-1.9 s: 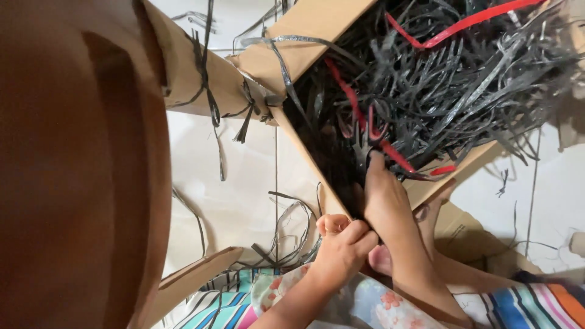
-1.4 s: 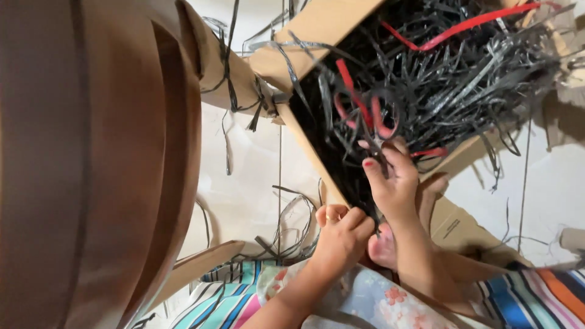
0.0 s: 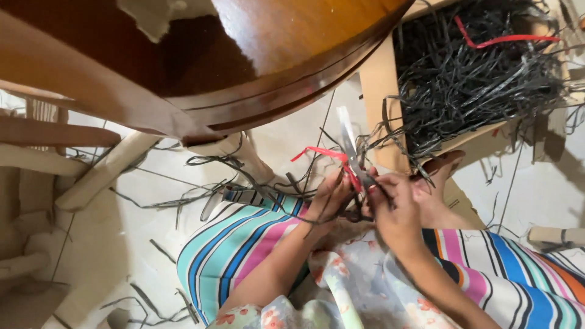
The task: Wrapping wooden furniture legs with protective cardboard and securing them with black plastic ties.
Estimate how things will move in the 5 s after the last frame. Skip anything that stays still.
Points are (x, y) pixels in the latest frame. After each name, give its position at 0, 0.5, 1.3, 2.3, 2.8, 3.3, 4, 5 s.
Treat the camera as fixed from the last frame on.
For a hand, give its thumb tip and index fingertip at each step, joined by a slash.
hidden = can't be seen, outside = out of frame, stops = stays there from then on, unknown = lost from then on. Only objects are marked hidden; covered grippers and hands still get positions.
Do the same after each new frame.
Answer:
scissors with black and red handles: (356, 169) (370, 167) (403, 148) (352, 155) (341, 188) (312, 220) (223, 239) (294, 232)
red plastic strip: (334, 155) (313, 161) stops
black plastic tie: (311, 220) (349, 186) (331, 193) (333, 184) (296, 185) (247, 186) (211, 189) (193, 195)
left hand: (351, 175)/(354, 174) (359, 198)/(360, 163) (361, 184)/(366, 178) (352, 178)/(353, 164) (300, 234)/(310, 218) (247, 193)/(254, 196) (212, 202)/(210, 222) (221, 191)/(188, 196)
right hand: (368, 192)/(375, 183) (394, 190)/(394, 183) (393, 174)/(401, 161) (359, 183)/(380, 175) (349, 228)/(358, 200) (351, 250)/(344, 217) (295, 266)/(292, 232) (340, 256)/(351, 239)

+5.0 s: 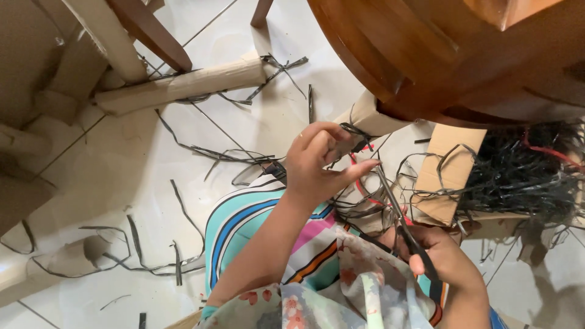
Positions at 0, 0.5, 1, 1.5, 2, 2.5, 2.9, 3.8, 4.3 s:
scissors with black and red handles: (401, 222) (397, 232) (356, 202) stops
black plastic tie: (340, 154) (351, 159) (357, 158) (348, 172) (387, 141) (324, 129) (350, 160) (333, 157) (332, 160)
left hand: (370, 161)/(339, 153) (352, 170)/(339, 168) (360, 165)/(362, 189) (316, 124)/(324, 145) (323, 119)/(333, 113) (303, 127)/(316, 127) (318, 175)/(323, 172) (340, 167)/(342, 163) (342, 171)/(340, 163)
right hand: (408, 261)/(398, 253) (400, 246)/(388, 240) (362, 208)/(366, 193) (370, 201)/(368, 198) (403, 162)/(401, 153) (361, 141)/(364, 157) (351, 165)/(350, 173) (334, 183)/(333, 181) (350, 167)/(351, 167)

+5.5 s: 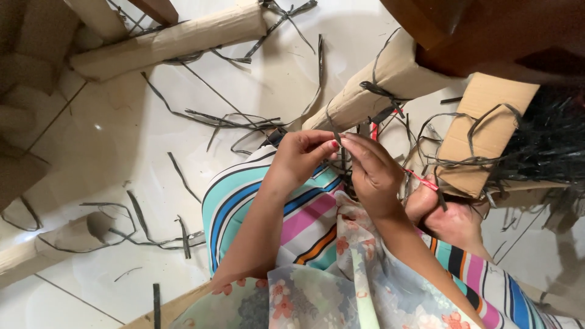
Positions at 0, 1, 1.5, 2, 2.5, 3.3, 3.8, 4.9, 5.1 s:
black plastic tie: (335, 134) (333, 125) (333, 124) (335, 121) (344, 122) (349, 127) (344, 128) stops
left hand: (337, 146)/(339, 138) (325, 123)/(333, 134) (313, 115)/(325, 125) (311, 111)/(323, 125) (340, 120)/(340, 129) (349, 133)/(346, 130) (355, 137)/(347, 130) (344, 129)/(343, 130) (343, 129)/(341, 132)
right hand: (345, 144)/(342, 139) (340, 165)/(344, 169) (345, 158)/(348, 160) (356, 131)/(361, 143) (349, 131)/(360, 141) (360, 141)/(365, 147) (345, 154)/(346, 157) (352, 141)/(352, 138) (353, 136)/(354, 134)

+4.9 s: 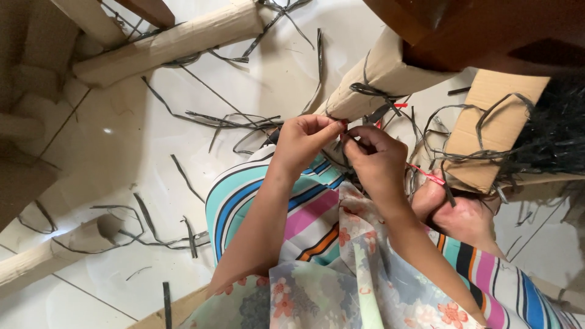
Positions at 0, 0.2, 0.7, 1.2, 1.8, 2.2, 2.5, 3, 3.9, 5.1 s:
scissors with black and red handles: (362, 185) (362, 185) (362, 185) (362, 185) (362, 185) (362, 185) (362, 185) (362, 185) (387, 160) (416, 203)
left hand: (341, 128)/(340, 129) (340, 129)/(338, 131) (338, 140)/(337, 139) (339, 140)/(335, 136) (336, 141)/(339, 125) (339, 136)/(336, 129) (337, 134)/(333, 128) (328, 130)/(327, 122) (368, 203)/(352, 196) (361, 155)/(345, 154)
right hand: (349, 140)/(349, 137) (349, 135)/(349, 133) (349, 135)/(350, 131) (349, 133)/(348, 132) (351, 133)/(349, 135) (348, 134)/(345, 133) (349, 134)/(347, 133) (367, 139)/(368, 139) (380, 186)/(391, 188) (422, 217)/(405, 205)

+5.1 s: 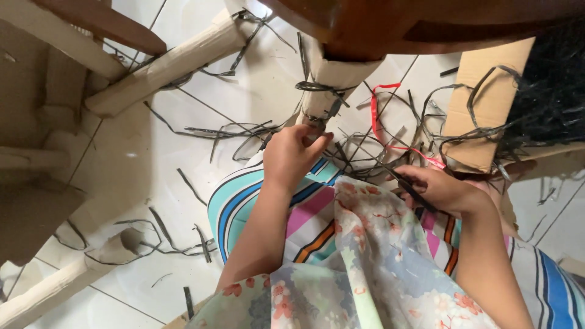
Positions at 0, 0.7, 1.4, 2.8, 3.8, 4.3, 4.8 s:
scissors with black and red handles: (402, 181) (380, 181) (329, 170) (373, 182) (386, 128) stops
black plastic tie: hidden (317, 157) (309, 152) (315, 165) (341, 145) (358, 140) (348, 186)
left hand: (328, 138)/(316, 140) (308, 167)/(311, 172) (310, 163)/(314, 169) (312, 167)/(314, 176) (315, 129)/(324, 130) (313, 133)/(316, 139) (318, 141)/(318, 144)
right hand: (412, 195)/(394, 184) (401, 193)/(385, 195) (378, 187)/(364, 187) (401, 195)/(390, 199) (371, 151)/(363, 153) (411, 121)/(402, 142) (387, 143)/(407, 160)

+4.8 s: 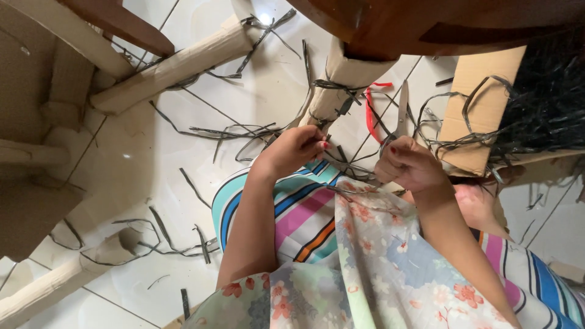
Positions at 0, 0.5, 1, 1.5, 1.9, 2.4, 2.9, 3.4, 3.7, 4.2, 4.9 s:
black plastic tie: (352, 190) (357, 181) (355, 182) (351, 166) (359, 122) (351, 104) (338, 117) (317, 142) (325, 155) (329, 159) (313, 140)
left hand: (323, 145)/(323, 149) (329, 157)/(329, 160) (325, 161)/(326, 164) (315, 154)/(314, 152) (285, 128)/(286, 119) (299, 106)/(307, 90) (286, 126)/(289, 123) (292, 161)/(300, 163) (312, 165)/(317, 173) (329, 159)/(339, 154) (306, 141)/(296, 127)
right hand: (391, 148)/(411, 165) (385, 195)/(413, 180) (352, 168)/(365, 168) (370, 170)/(368, 167) (385, 136)/(384, 135) (354, 116)/(352, 116) (337, 123)/(336, 119) (333, 152)/(327, 148) (332, 168)/(331, 168) (333, 177)/(330, 174) (364, 147)/(356, 151)

